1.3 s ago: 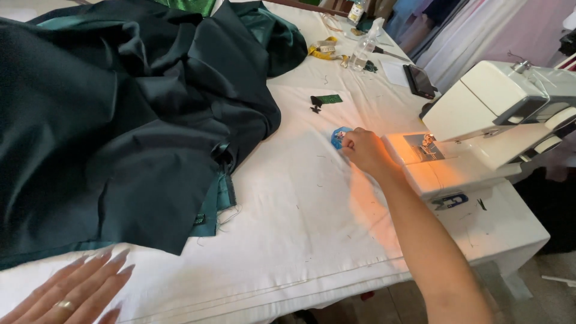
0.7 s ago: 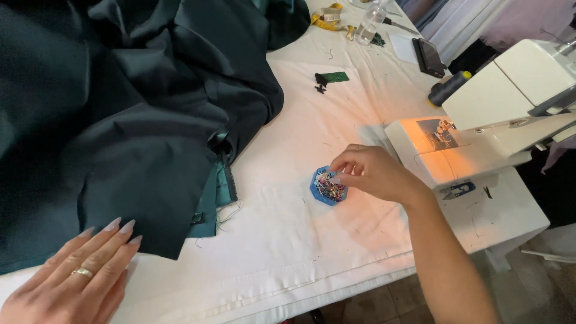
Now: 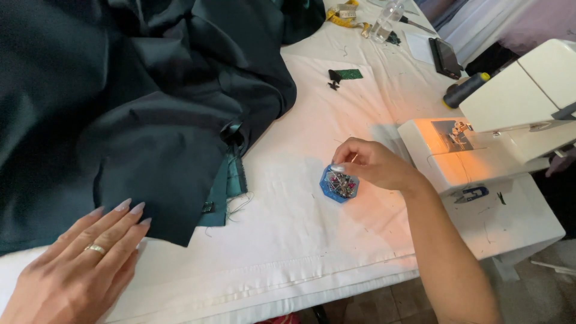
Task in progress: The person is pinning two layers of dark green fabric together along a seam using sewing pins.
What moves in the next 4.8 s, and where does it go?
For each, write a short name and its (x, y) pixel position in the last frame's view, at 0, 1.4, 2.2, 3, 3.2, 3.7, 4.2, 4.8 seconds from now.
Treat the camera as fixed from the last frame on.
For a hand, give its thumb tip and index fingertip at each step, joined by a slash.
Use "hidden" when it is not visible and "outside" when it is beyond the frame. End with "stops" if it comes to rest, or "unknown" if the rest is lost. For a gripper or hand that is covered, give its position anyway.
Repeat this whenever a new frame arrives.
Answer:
dark green satin garment: (131, 106) (53, 152) (87, 177) (79, 177) (84, 172) (84, 172) (87, 170) (96, 169)
sewing pin: hidden hidden (270, 207) (237, 190) (237, 189) (226, 184) (232, 182) (235, 192)
left hand: (139, 260)/(147, 222) (153, 263)/(170, 229) (216, 276)/(219, 260) (221, 267)/(230, 254) (215, 267)/(229, 252) (214, 261)/(222, 246) (208, 291)/(218, 229) (206, 289)/(218, 237)
right hand: (340, 168)/(339, 166) (271, 202)/(284, 213) (273, 209)/(267, 204) (239, 196)/(234, 187) (229, 200)/(226, 185) (220, 199)/(216, 180) (229, 205)/(222, 176) (238, 232)/(223, 189)

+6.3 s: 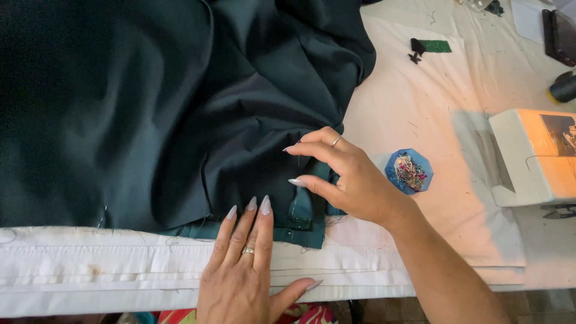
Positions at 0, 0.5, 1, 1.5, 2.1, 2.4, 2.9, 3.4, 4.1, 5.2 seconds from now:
sewing pin: (299, 157) (300, 156) hidden hidden (304, 190) (300, 207) (299, 208) (300, 212) (297, 220) (297, 218)
left hand: (321, 281)/(269, 206) (326, 287)/(288, 221) (328, 286)/(296, 223) (328, 290)/(300, 227) (327, 287)/(298, 228) (327, 287)/(298, 227) (328, 287)/(300, 229) (327, 286)/(298, 229) (327, 287)/(298, 229) (326, 299)/(298, 230)
right hand: (297, 180)/(288, 151) (296, 184)/(288, 150) (290, 182)/(284, 144) (291, 180)/(284, 146) (305, 194)/(305, 185) (298, 205)/(299, 201) (297, 202)/(296, 198) (314, 201)/(314, 209) (312, 195)/(317, 208) (309, 196)/(299, 208)

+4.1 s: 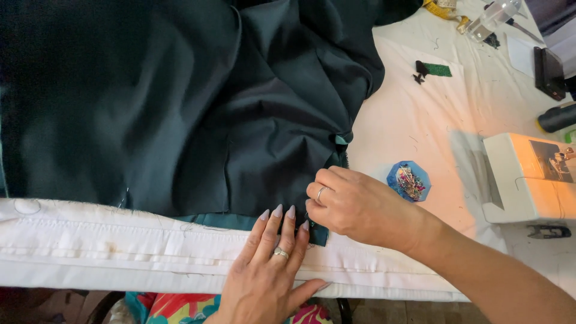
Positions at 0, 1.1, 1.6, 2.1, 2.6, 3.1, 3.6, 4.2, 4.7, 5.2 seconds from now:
sewing pin: (307, 217) (306, 215) (304, 216) (305, 214) (300, 215) (308, 212) (309, 213) (332, 216) (319, 206) (314, 206)
left hand: (331, 282)/(306, 226) (329, 293)/(306, 227) (327, 305)/(306, 229) (328, 304)/(306, 229) (328, 304)/(303, 229) (331, 300)/(304, 228) (332, 302)/(307, 225) (337, 289)/(310, 217) stops
right hand: (322, 194)/(326, 207) (319, 196)/(309, 206) (317, 196)/(308, 207) (315, 198)/(308, 205) (314, 201)/(304, 210) (320, 197)/(312, 206) (320, 197)/(318, 201) (336, 205)/(332, 206) (326, 190)/(322, 194) (323, 190)/(318, 195)

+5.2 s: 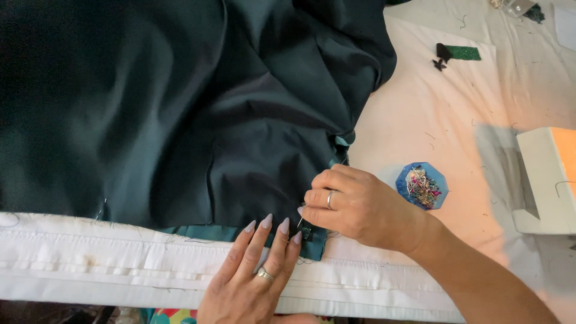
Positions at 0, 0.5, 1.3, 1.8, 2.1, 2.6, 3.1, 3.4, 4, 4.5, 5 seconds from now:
dark green satin garment: (180, 110) (180, 110) (180, 110) (180, 110) (182, 109) (179, 110) (176, 110) (172, 109) (178, 107) (191, 99) (191, 99)
left hand: (322, 322)/(298, 236) (322, 322)/(299, 236) outside/(300, 237) outside/(299, 238) outside/(299, 241) outside/(298, 240) outside/(297, 239) outside/(295, 235) outside/(301, 238) (307, 312)/(308, 242) outside/(265, 217)
right hand: (311, 204)/(305, 209) (310, 204)/(305, 209) (305, 211)/(306, 215) (310, 212)/(302, 217) (310, 214)/(300, 220) (308, 218)/(299, 224) (303, 217)/(306, 224) (317, 187)/(313, 170) (320, 181)/(315, 183) (321, 206)/(300, 206) (424, 172)/(409, 161)

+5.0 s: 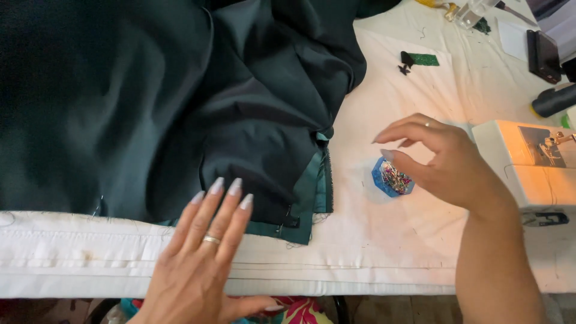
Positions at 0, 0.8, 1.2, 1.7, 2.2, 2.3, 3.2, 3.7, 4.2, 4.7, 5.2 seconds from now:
dark green satin garment: (169, 106) (169, 106) (169, 106) (169, 106) (169, 106) (169, 106) (169, 106) (169, 106) (169, 106) (156, 108) (171, 104)
sewing pin: hidden hidden hidden (406, 172) (391, 196) (350, 220) (312, 225) (290, 205) (296, 195) (283, 209) (277, 204)
left hand: (282, 307)/(253, 202) (295, 314)/(286, 218) (293, 290)/(302, 242) (306, 286)/(313, 254) (331, 291)/(322, 230) (336, 255)/(326, 206) (303, 231)/(299, 236) (219, 226)/(200, 190) (164, 204)/(145, 167) (244, 271)/(197, 197) (223, 278)/(225, 190)
right hand: (391, 158)/(378, 149) (407, 180)/(404, 173) (415, 177)/(406, 173) (413, 172)/(410, 174) (403, 197)/(403, 194) (368, 218)/(369, 216) (326, 229)/(323, 221) (305, 201)/(295, 199) (309, 196)/(305, 188) (300, 205)/(298, 200) (289, 199)/(277, 191)

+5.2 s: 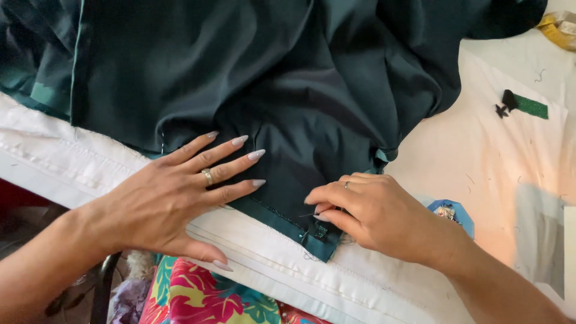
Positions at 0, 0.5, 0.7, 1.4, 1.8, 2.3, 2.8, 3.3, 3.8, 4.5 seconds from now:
dark green satin garment: (239, 76) (230, 84) (232, 84) (231, 84) stops
sewing pin: (307, 215) (304, 215) (305, 213) (298, 212) (293, 216) (298, 216) (302, 216) (299, 213) (297, 214) (295, 219)
left hand: (228, 270)/(261, 182) (302, 319)/(289, 210) (301, 318)/(291, 216) (295, 313)/(267, 243) (279, 299)/(256, 201) (294, 317)/(283, 210) (298, 292)/(300, 224) (308, 307)/(298, 225) (301, 291)/(298, 225) (284, 267)/(299, 226)
right hand: (321, 215)/(312, 202) (331, 189)/(312, 203) (330, 189)/(313, 202) (324, 192)/(311, 206) (314, 199)/(307, 210) (318, 200)/(311, 209) (324, 200)/(317, 209) (321, 191)/(311, 206) (316, 195)/(309, 210) (310, 206)/(300, 212)

